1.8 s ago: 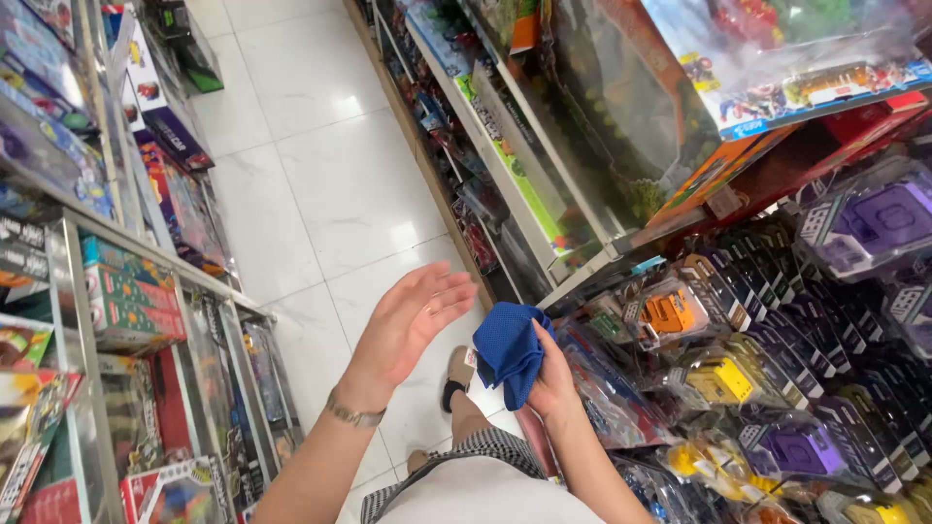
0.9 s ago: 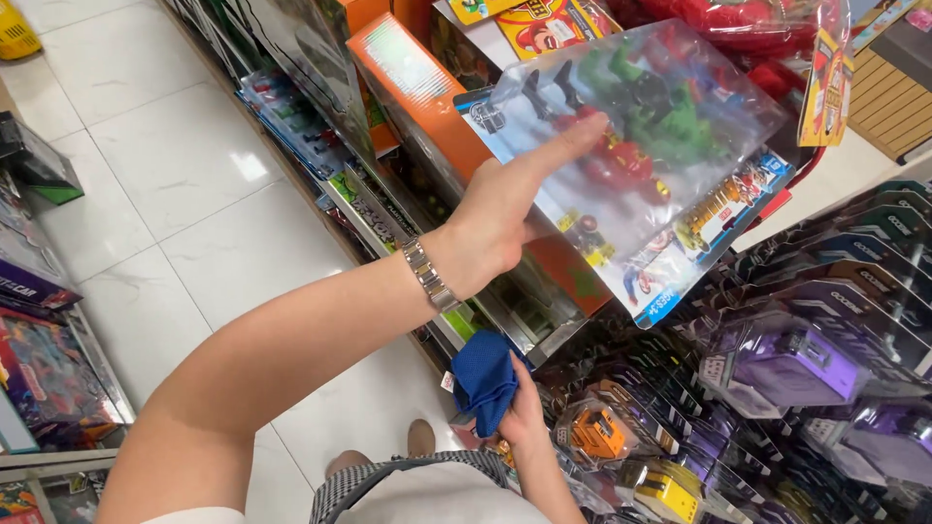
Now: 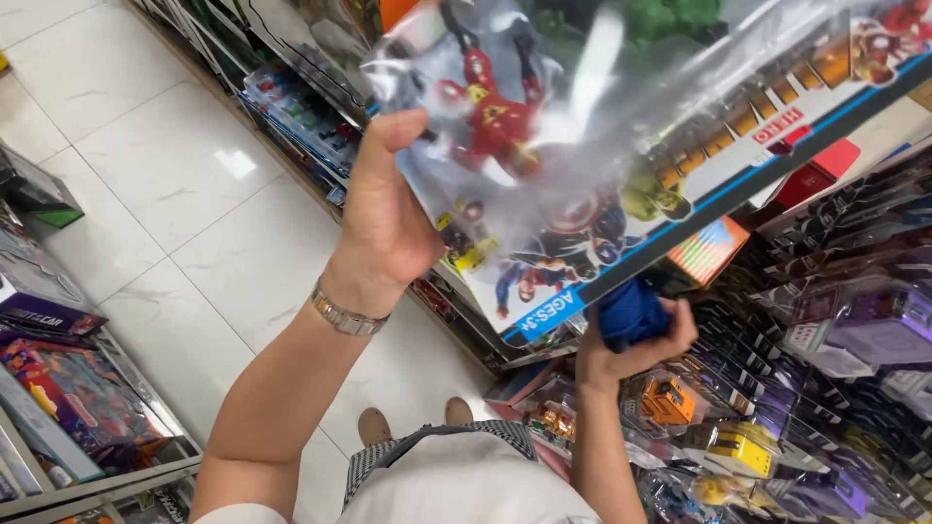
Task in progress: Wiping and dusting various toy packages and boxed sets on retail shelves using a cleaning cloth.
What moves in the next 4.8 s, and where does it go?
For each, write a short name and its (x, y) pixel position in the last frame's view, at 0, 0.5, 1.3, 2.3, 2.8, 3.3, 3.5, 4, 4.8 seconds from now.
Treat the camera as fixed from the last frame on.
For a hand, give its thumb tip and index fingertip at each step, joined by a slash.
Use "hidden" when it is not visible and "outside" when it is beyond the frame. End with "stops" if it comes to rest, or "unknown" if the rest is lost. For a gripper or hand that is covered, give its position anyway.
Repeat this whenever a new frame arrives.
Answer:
blue cleaning cloth: (631, 313) (640, 240) (664, 253) (266, 271) (329, 127) (333, 157) (407, 98) (431, 158) (477, 280)
three-superhero figure blister pack: (641, 102) (342, 41) (323, 114) (326, 199) (339, 247) (344, 245) (357, 244) (322, 215) (400, 133)
left hand: (418, 114)/(459, 107) (153, 51)/(219, 33) (164, 219)/(203, 158) (328, 309)/(304, 292) (320, 333)/(306, 317) (321, 328)/(304, 303) (313, 336)/(302, 314) (263, 309)/(246, 273) (285, 229)/(304, 181)
right hand: (598, 294)/(683, 307) (644, 217)/(690, 210) (682, 239)/(703, 229) (274, 310)/(236, 262) (329, 145)/(324, 121) (340, 198)/(319, 160) (404, 107)/(395, 93) (421, 166)/(424, 148) (473, 272)/(476, 262)

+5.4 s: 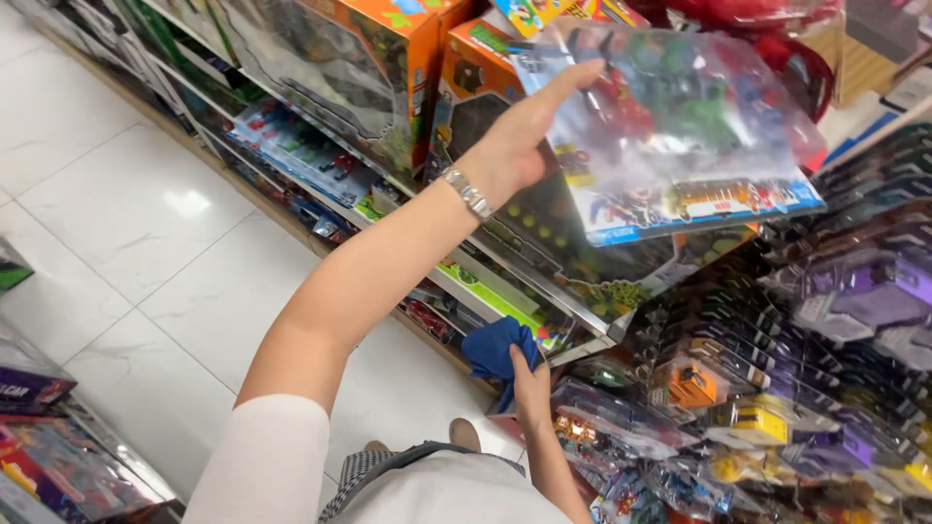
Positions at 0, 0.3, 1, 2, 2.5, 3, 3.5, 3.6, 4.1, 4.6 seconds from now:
blue cleaning cloth: (498, 351) (506, 353) (504, 323) (450, 348) (444, 336) (478, 307) (219, 298) (238, 237) (297, 307) (280, 240)
three-superhero figure blister pack: (677, 131) (693, 124) (615, 118) hidden hidden hidden hidden hidden hidden hidden
three-superhero figure blister pack: (306, 153) (306, 153) (306, 153) (306, 153) (320, 245) (192, 265) (93, 289) (55, 305) (38, 326) (135, 321)
left hand: (593, 68)/(609, 72) (572, 84)/(574, 103) outside (344, 266)/(354, 281) (350, 242)/(358, 239) (292, 322)/(288, 306) (311, 341)/(285, 313) (312, 346)/(280, 315) (282, 366)/(257, 341) (323, 377)/(296, 334)
right hand: (514, 348)/(512, 340) (522, 344)/(521, 338) (502, 322)/(508, 312) (453, 331)/(455, 328) (451, 319)/(456, 316) (492, 295)/(495, 289) (253, 357)/(201, 320) (265, 298)/(223, 251) (314, 340)/(298, 308) (287, 260)/(279, 231)

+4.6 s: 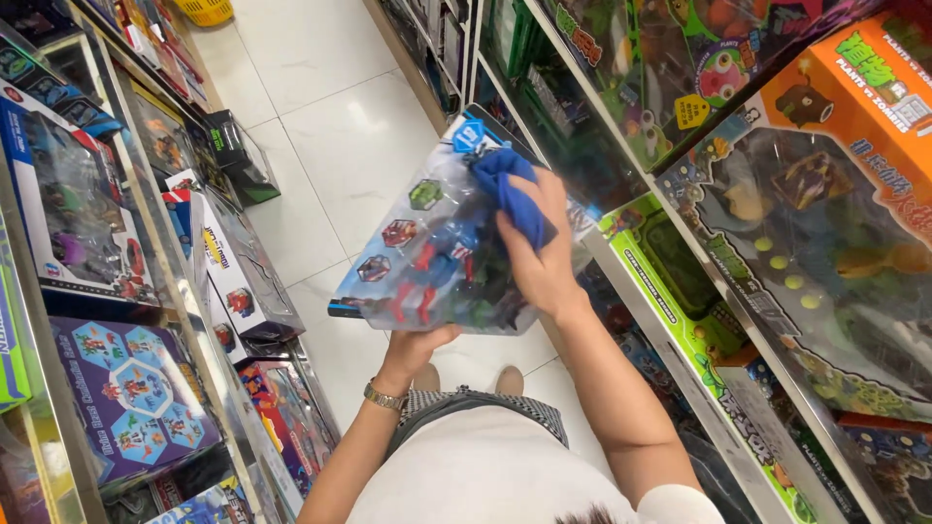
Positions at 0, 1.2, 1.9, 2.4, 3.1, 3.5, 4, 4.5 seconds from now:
blue cleaning cloth: (510, 192) (551, 278) (450, 300) (413, 242) (466, 223) (606, 328) (628, 367) (543, 364)
three-superhero figure blister pack: (463, 240) (423, 181) (312, 208) (307, 260) (374, 305) (433, 302) (492, 269) (462, 199)
left hand: (457, 333)/(446, 279) (403, 257)/(407, 232) (396, 282)/(381, 253) (431, 314)/(417, 277) (442, 344)/(437, 294) (450, 314)/(458, 304) (525, 260)/(518, 260) (487, 330)/(491, 336)
right hand: (507, 214)/(513, 183) (521, 293)/(555, 271) (454, 319)/(455, 291) (407, 284)/(389, 237) (464, 251)/(463, 205) (606, 321)/(614, 314) (639, 354)/(637, 348) (548, 351)/(542, 339)

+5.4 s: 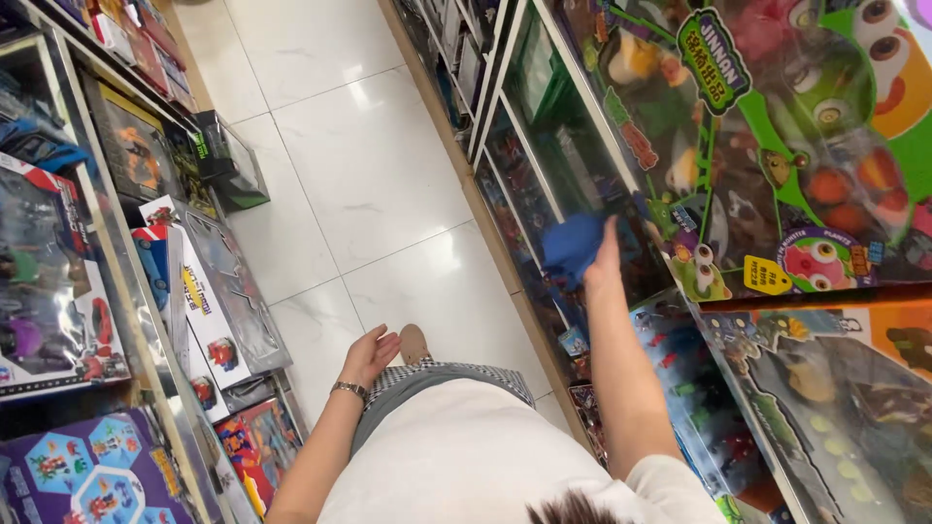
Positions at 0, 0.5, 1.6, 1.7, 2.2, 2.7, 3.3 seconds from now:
blue cleaning cloth: (574, 247) (618, 236) (462, 154) (450, 137) (453, 143) (556, 104) hidden
boxed Hulk action figure: hidden hidden (498, 119) (489, 116) (475, 124) (524, 160) (555, 190)
left hand: (383, 326)/(390, 329) (394, 300)/(400, 303) (487, 176)/(474, 148) (478, 177)/(463, 147) (461, 187)/(445, 155) (493, 212)/(499, 168) (501, 213)/(525, 187)
right hand: (611, 212)/(577, 217) (657, 211)/(640, 208) (455, 199)/(438, 137) (445, 175)/(421, 121) (444, 186)/(427, 127) (556, 87)/(540, 96) (571, 185)/(545, 180)

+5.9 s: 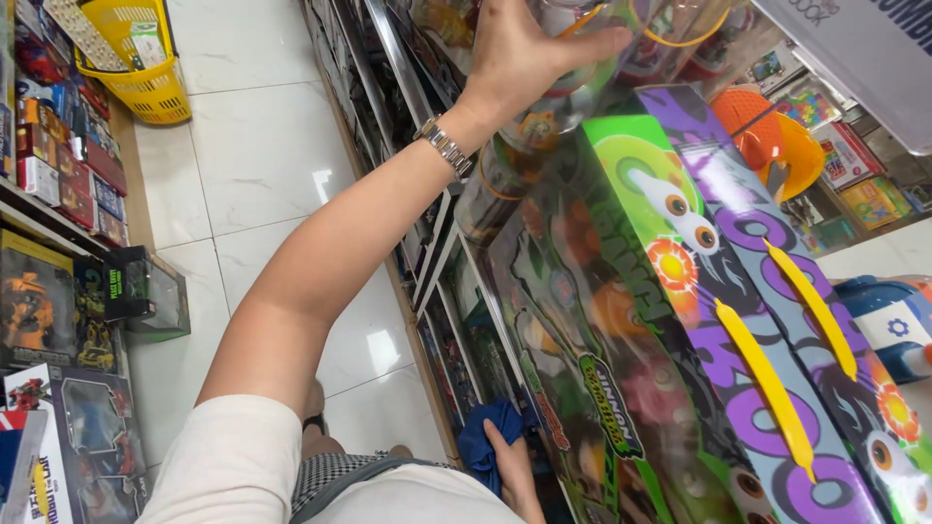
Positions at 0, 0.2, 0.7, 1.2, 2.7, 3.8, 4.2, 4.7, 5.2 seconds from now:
blue cleaning cloth: (486, 440) (493, 432) (529, 369) (453, 442) (425, 362) (482, 407) (481, 407) (498, 399) (484, 408)
clear toy canister with orange lid: hidden (504, 90) (413, 339) (387, 397) (368, 344) (440, 364) (633, 349) (906, 374) (828, 330)
right hand: (489, 423)/(487, 417) (498, 414)/(487, 411) (558, 387)/(547, 346) (482, 393)/(463, 366) (407, 402)/(430, 349) (505, 347)/(484, 337) (530, 376)/(514, 356) (543, 386)/(518, 369) (522, 380)/(497, 369)

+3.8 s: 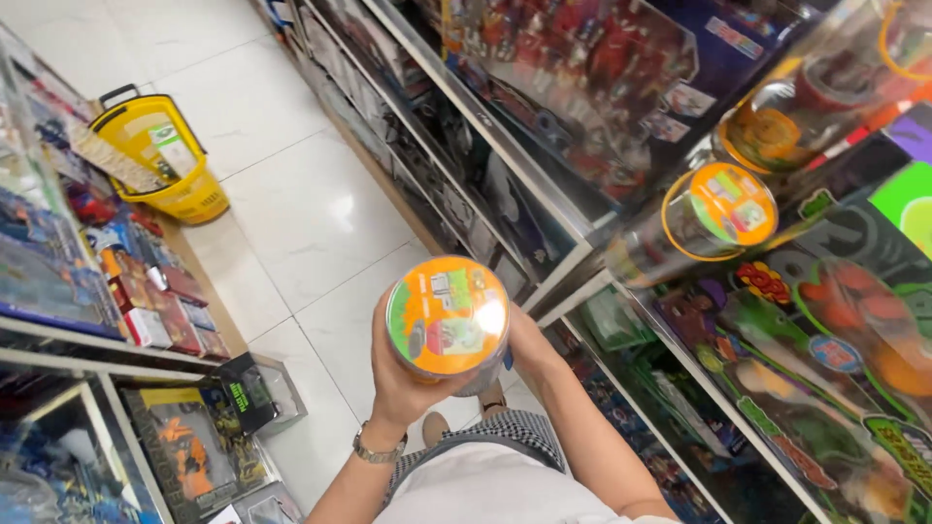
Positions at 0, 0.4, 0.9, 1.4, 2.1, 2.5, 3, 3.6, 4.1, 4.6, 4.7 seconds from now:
blue cleaning cloth: (505, 358) (504, 358) (515, 344) (508, 360) (514, 345) (497, 345) (524, 333) (460, 343) (298, 294) (154, 301) (184, 269)
clear toy canister with orange lid: (447, 323) (594, 223) (805, 137) (735, 132) hidden hidden hidden hidden hidden hidden hidden
green and black Warrior toy box: outside outside outside outside outside outside outside outside outside (38, 467) (4, 447)
left hand: (475, 376)/(407, 289) (609, 320)/(560, 200) (811, 193)/(770, 44) (707, 227)/(654, 110) outside (391, 478)/(379, 486) (18, 387)/outside outside (108, 520)/outside (221, 471)/(106, 497) (220, 456)/(111, 484)
right hand: (501, 296)/(479, 298) (534, 311)/(512, 301) (548, 314)/(521, 310) (529, 320)/(504, 321) (526, 319)/(508, 321) (507, 317)/(491, 322) (527, 310)/(511, 314) (459, 315)/(448, 326) (310, 260)/(283, 268) (172, 331)/(147, 314) (189, 295)/(181, 264)

